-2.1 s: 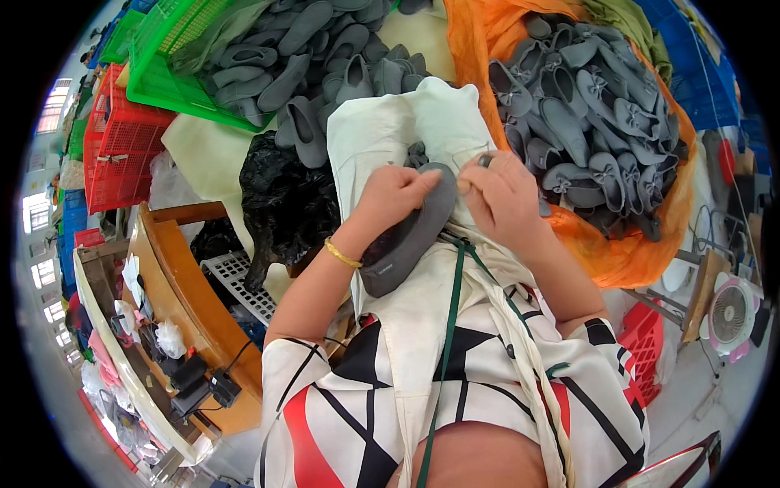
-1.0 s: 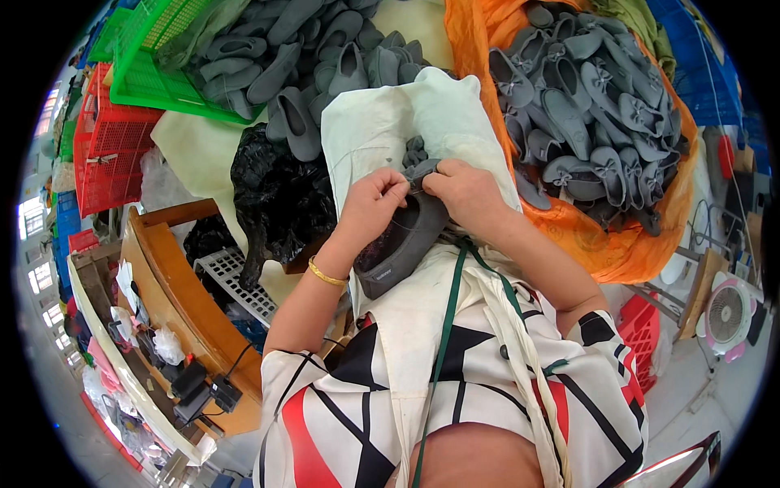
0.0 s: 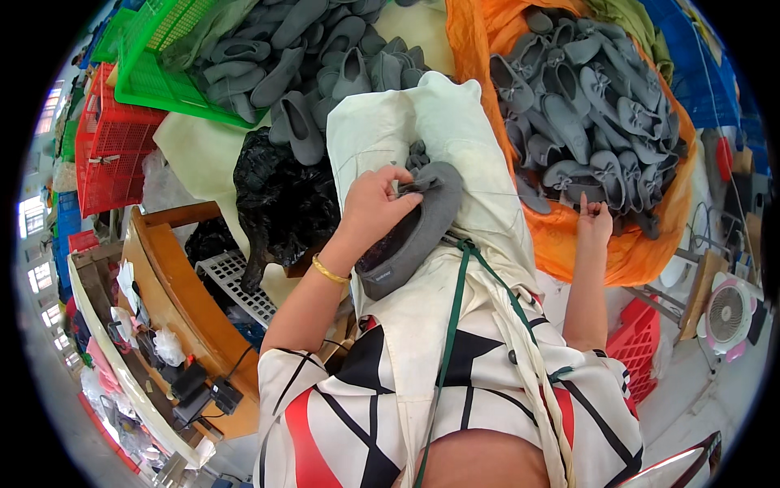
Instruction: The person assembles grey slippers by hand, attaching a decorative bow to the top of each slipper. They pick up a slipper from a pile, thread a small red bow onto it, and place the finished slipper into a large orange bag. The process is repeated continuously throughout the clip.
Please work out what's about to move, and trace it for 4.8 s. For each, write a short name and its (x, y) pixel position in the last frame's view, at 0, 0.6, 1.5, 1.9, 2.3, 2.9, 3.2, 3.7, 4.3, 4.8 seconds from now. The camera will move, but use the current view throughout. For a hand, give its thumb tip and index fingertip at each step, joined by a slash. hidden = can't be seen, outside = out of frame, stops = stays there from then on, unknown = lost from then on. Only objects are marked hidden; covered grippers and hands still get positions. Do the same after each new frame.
metal thread snips on green strap: (453, 240) (453, 240) (453, 240) (453, 240) (453, 240) (453, 240) (453, 240) (453, 240) (453, 240) (483, 206)
sewing needle with thread: (584, 200) (637, 231) (433, 201) (423, 183) (440, 184) (626, 176) (639, 168) (658, 146) (458, 191) (423, 177)
left hand: (413, 197)/(408, 189) (418, 191)/(415, 183) (416, 196)/(413, 201) (415, 195)/(413, 200) (425, 209)/(422, 203) (425, 196)/(422, 195) (422, 191)/(417, 192) (421, 180)/(417, 181) stops
right hand: (603, 203)/(599, 204) (649, 229)/(646, 231) (448, 206)/(447, 199) (440, 192)/(437, 188) (455, 172)/(450, 173) (652, 183)/(648, 187) (663, 174)/(659, 180) (680, 152)/(673, 152) (459, 210)/(471, 198) (494, 233)/(486, 233)

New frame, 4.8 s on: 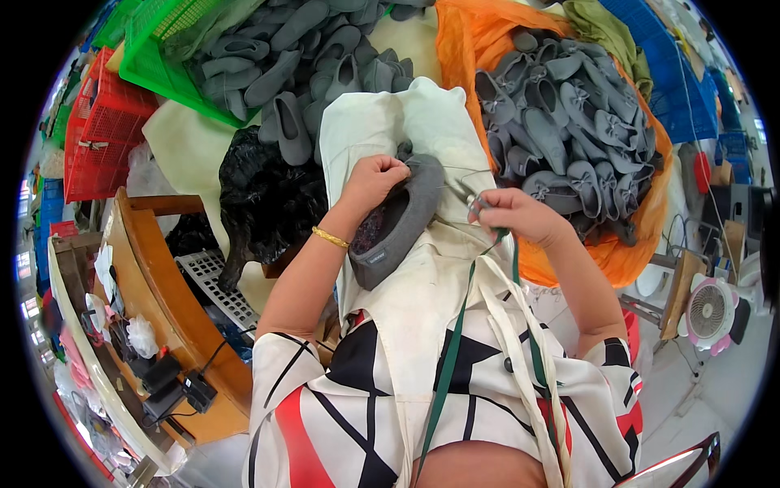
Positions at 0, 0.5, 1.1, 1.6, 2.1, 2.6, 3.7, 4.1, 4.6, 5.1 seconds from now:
grey slipper with bow: (400, 223) (399, 221) (398, 219) (400, 215) (425, 213) (419, 218) (415, 203) (406, 207) (400, 217) (420, 226)
metal thread snips on green strap: (469, 199) (435, 183) (430, 184) (435, 243) stops
left hand: (409, 170)/(408, 175) (409, 172)/(409, 177) (410, 172)/(411, 176) (403, 166)/(404, 169) (406, 191)/(406, 190) (396, 192)/(395, 195) (408, 234)/(412, 224) (427, 208)/(430, 197) (420, 230)/(404, 231) (415, 224)/(398, 235)
right hand: (480, 223)/(472, 224) (434, 187)/(450, 180) (429, 185)/(446, 183) (446, 201)/(449, 192) (467, 192)/(466, 191) (597, 194)/(596, 202) (466, 173)/(460, 172) (454, 187)/(456, 187) (422, 214)/(435, 210) (429, 219)/(438, 210)

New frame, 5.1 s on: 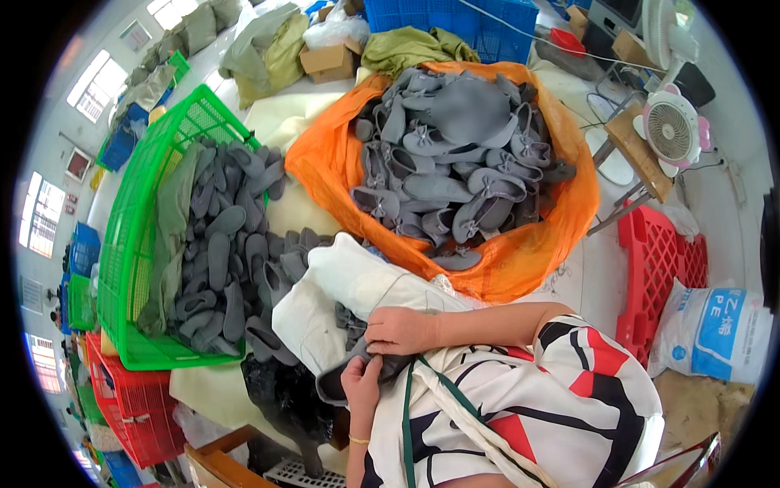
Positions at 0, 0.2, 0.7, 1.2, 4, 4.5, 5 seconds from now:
grey slipper with bow: (360, 370) (356, 360) (355, 336) (432, 123) stops
grey fabric bow: hidden hidden hidden hidden (341, 362) (364, 366) (363, 369)
sewing needle with thread: hidden hidden hidden (340, 339) hidden (359, 352) (362, 360)
left hand: (377, 358)/(373, 373) (371, 361)/(367, 376) (379, 348)/(373, 350) (341, 341)/(339, 340) (338, 369)/(335, 361) (364, 374)/(353, 366) (363, 376)/(353, 369)
right hand: (375, 353)/(375, 342) (375, 349)/(375, 331) (393, 315)/(406, 315) (439, 215)/(430, 222) unknown

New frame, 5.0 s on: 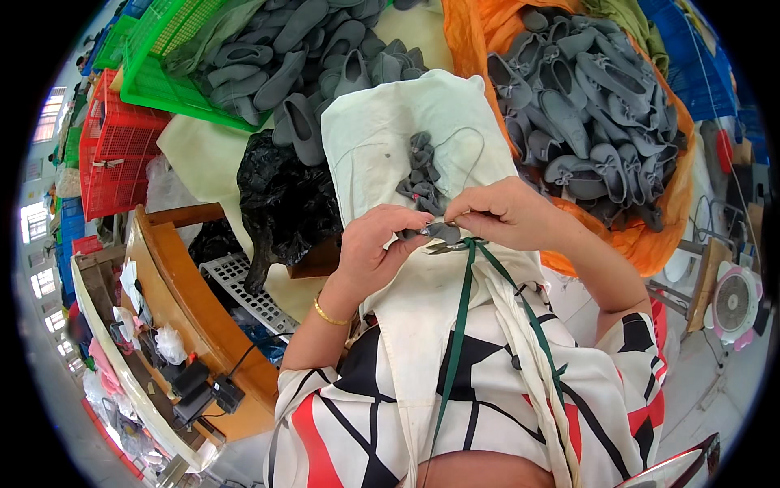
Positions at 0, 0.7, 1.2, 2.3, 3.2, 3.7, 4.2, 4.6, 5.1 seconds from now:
grey fabric bow: (433, 231) (434, 233) (434, 233) (417, 239) (395, 225) (384, 218) (399, 186) (432, 194) (464, 142)
sewing needle with thread: (440, 221) (438, 221) (435, 222) hidden hidden (682, 142) (575, 149) (450, 175) (478, 131)
left hand: (424, 238)/(424, 223) (423, 238)/(425, 222) (425, 238)/(428, 224) (431, 251)/(430, 237) (426, 233)/(426, 226) (395, 214)/(392, 207) (417, 186)/(417, 183) (440, 202)/(440, 196) (401, 153)/(405, 144)
right hand: (465, 222)/(454, 220) (461, 226)/(450, 224) (456, 230)/(444, 230) (441, 240)/(430, 222) (429, 246)/(438, 244) (686, 149)/(686, 162) (584, 153)/(583, 145) (454, 185)/(450, 181) (479, 138)/(476, 135)

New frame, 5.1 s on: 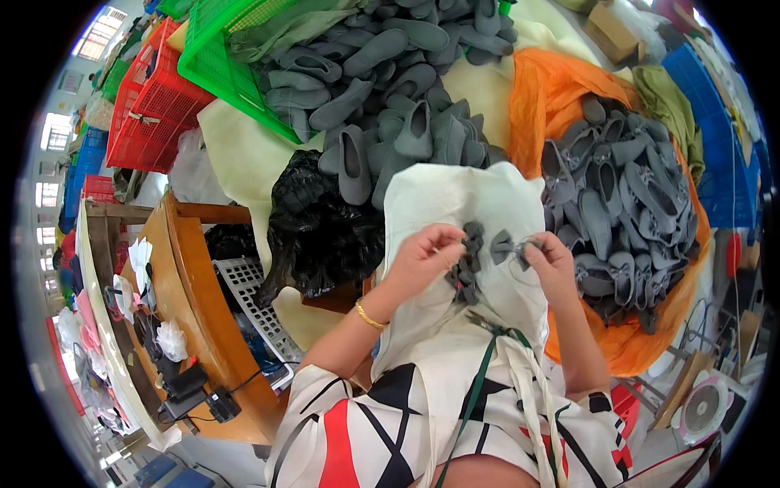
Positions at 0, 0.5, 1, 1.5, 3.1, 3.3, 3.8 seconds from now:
grey slipper: (353, 163) (351, 154) (356, 172) (375, 186) (435, 282) stops
grey fabric bow: (512, 250) (515, 236) (500, 228) (431, 248) (442, 293) stops
sewing needle with thread: (526, 244) (526, 235) (511, 227) (454, 247) (620, 281) (565, 272) (459, 282)
left hand: (455, 249)/(460, 239) (365, 183)/(361, 174) (362, 186)/(355, 182) (374, 174)/(372, 180) (440, 269)/(441, 263) (447, 274)/(447, 267) (444, 275)/(446, 274)
right hand: (525, 251)/(524, 246) (523, 236)/(524, 235) (509, 230)/(506, 228) (456, 256)/(461, 246) (632, 283)/(631, 279) (586, 270)/(584, 264) (470, 293)/(465, 287)

